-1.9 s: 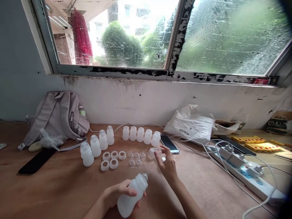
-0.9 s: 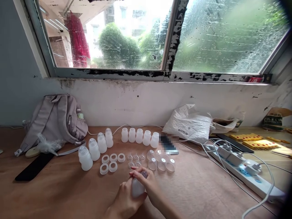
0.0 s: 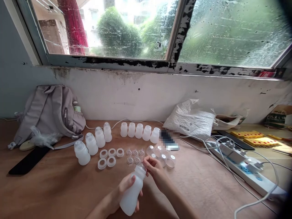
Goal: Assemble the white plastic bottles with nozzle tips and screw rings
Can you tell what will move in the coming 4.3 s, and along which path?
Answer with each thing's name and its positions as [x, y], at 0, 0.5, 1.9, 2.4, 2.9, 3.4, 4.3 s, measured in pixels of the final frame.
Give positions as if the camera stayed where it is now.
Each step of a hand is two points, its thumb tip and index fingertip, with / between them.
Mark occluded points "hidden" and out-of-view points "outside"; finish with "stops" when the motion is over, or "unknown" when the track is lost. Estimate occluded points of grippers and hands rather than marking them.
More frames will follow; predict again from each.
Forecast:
white plastic bottle: [131, 195] [126, 175] [117, 131] stops
white screw ring: [141, 170] [139, 178] [137, 180] [137, 179] [137, 180] [131, 183] [120, 165]
clear silicone nozzle tip: [144, 164] [139, 172] [135, 173] [136, 173] [136, 174] [131, 178] [144, 159]
left hand: [135, 176]/[143, 178] [132, 170]/[129, 161] [122, 131]/[119, 126] [122, 130]/[121, 124] [129, 177]/[134, 168] [136, 188]/[134, 178] [121, 166]/[120, 158]
right hand: [144, 160]/[144, 165] [139, 170]/[137, 172] [135, 178]/[133, 173] [136, 177]/[136, 174] [134, 176]/[138, 176] [130, 180]/[134, 182] [147, 158]/[144, 154]

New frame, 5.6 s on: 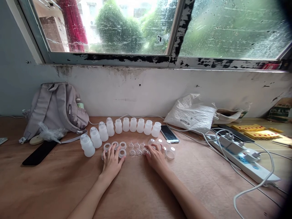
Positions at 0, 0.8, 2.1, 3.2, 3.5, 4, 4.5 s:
white plastic bottle: [110, 128] [110, 128] [113, 129] [140, 172] [139, 178] [140, 184] [129, 167]
clear dome cap: [109, 121] [109, 121] hidden [143, 154] [145, 151] [171, 145] [177, 163]
white screw ring: [109, 123] [109, 123] hidden [142, 158] [142, 159] [144, 164] [128, 150]
clear silicone nozzle tip: hidden hidden hidden [143, 153] [144, 153] [147, 158] [127, 143]
left hand: [123, 156]/[121, 147] [124, 156]/[122, 145] [114, 120]/[111, 118] [147, 178]/[145, 166] [142, 178]/[146, 172] [141, 183]/[149, 176] [133, 161]/[135, 156]
right hand: [148, 152]/[145, 148] [147, 151]/[145, 147] [155, 149]/[151, 147] [143, 160]/[144, 147] [145, 154]/[145, 147] [168, 143]/[171, 139] [173, 163]/[177, 157]

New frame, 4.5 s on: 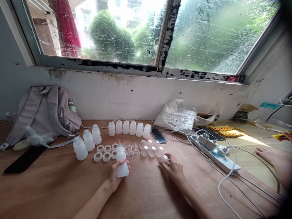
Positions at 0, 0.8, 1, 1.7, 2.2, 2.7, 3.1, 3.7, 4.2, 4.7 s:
white plastic bottle: [122, 165] [126, 165] [127, 180] [126, 175] [126, 166] [110, 134] [107, 132] stops
white screw ring: [120, 150] [128, 156] [132, 159] [131, 157] [136, 150] [131, 156] [125, 173] [123, 175] [123, 173] [120, 171]
clear silicone nozzle tip: [120, 144] [129, 153] [133, 154] [133, 151] [138, 147] [133, 151] [125, 168] [123, 171] [123, 169] [121, 168]
left hand: [125, 160]/[127, 156] [128, 171]/[127, 161] [131, 178]/[135, 175] [130, 170]/[135, 165] [131, 166]/[129, 158] [113, 135]/[111, 128] [109, 131]/[106, 124] [108, 131]/[105, 126] [113, 150]/[118, 146] [123, 177]/[123, 168]
right hand: [161, 161]/[164, 155] [123, 156]/[122, 154] [128, 158]/[125, 158] [135, 148]/[134, 151] [140, 144]/[137, 143] [135, 147]/[132, 148] [123, 168]/[123, 168] [120, 181]/[122, 170] [119, 170]/[125, 169] [117, 171]/[127, 170]

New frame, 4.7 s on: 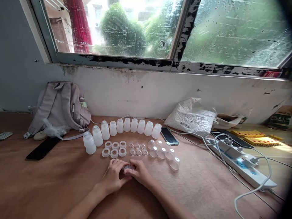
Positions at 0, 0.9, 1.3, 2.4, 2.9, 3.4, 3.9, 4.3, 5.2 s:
white plastic bottle: [106, 132] [106, 132] [106, 132] [106, 132] [105, 133] [116, 129] [130, 170] [131, 171] [132, 174]
clear dome cap: [104, 124] [104, 124] [104, 124] [104, 124] [104, 124] [114, 121] [133, 164] [133, 167] [137, 166]
white screw ring: [127, 170] [104, 164] stops
white screw ring: [105, 127] [105, 127] [105, 127] [105, 127] [105, 127] [115, 124] [132, 167] [131, 170] [134, 171]
clear silicone nozzle tip: [128, 167] [134, 160] stops
left hand: [130, 177]/[130, 167] [104, 168]/[102, 162] [103, 167]/[100, 161] [100, 161]/[102, 154] [108, 123]/[103, 121] [118, 124]/[114, 119] [134, 171]/[133, 155] [138, 178]/[134, 164] [140, 179]/[137, 167]
right hand: [124, 170]/[135, 170] [134, 161]/[135, 158] [139, 159]/[134, 158] [137, 158]/[133, 151] [141, 155]/[140, 148] [143, 155]/[142, 149] [142, 161]/[138, 155] [141, 161]/[135, 157] [135, 173]/[138, 157]

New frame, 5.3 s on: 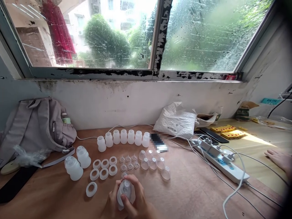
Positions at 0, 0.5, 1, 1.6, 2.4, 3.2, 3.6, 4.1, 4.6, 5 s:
white plastic bottle: [125, 196] [122, 192] [123, 201] [121, 210] [123, 209] outside outside outside outside outside
clear dome cap: [127, 188] [126, 177] [131, 170] [168, 166] [159, 172] [156, 174] stops
white screw ring: [126, 192] [125, 182] [128, 178] [129, 187] [127, 185] [133, 202] [129, 203] [126, 194] [128, 193] [130, 183]
clear silicone nozzle tip: [127, 187] [126, 177] [129, 171] [132, 181] [130, 178] [134, 199] [129, 195] [125, 185] [128, 185] [132, 176]
left hand: [133, 202]/[129, 187] [130, 199]/[127, 184] [128, 203]/[133, 190] [124, 212]/[133, 197] [128, 207]/[133, 195] unknown
right hand: [125, 196]/[126, 177] [124, 185]/[126, 173] [130, 173]/[130, 169] [160, 167]/[163, 157] [155, 176]/[158, 166] [124, 207]/[126, 201] [133, 216]/[120, 197] [134, 191]/[129, 194] [128, 184]/[127, 184] [134, 172]/[133, 173]

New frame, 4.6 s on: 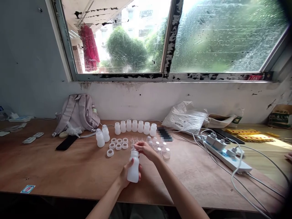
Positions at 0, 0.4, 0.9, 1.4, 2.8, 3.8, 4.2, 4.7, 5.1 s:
white plastic bottle: [134, 168] [131, 165] [119, 130] [113, 129] stops
white screw ring: [135, 152] [137, 151] [136, 155] [135, 155] [130, 158] [130, 156] [129, 156] [124, 155] [119, 154]
clear silicone nozzle tip: [136, 147] [139, 147] [137, 151] [136, 151] [131, 156] [131, 155] [132, 154] [140, 150] [139, 150]
left hand: [134, 159]/[141, 159] [132, 154]/[135, 152] [120, 126]/[118, 124] [116, 127]/[116, 124] [123, 156]/[128, 153] [130, 159]/[130, 154] [130, 159]/[130, 155] [125, 158]/[124, 153] [120, 155]/[118, 150]
right hand: [136, 145]/[135, 148] [140, 144]/[140, 146] [137, 148]/[137, 150] [136, 148]/[137, 150] [129, 158]/[131, 155] [133, 156]/[131, 155] [133, 155]/[132, 154] [141, 150]/[141, 148] [141, 151]/[140, 149]

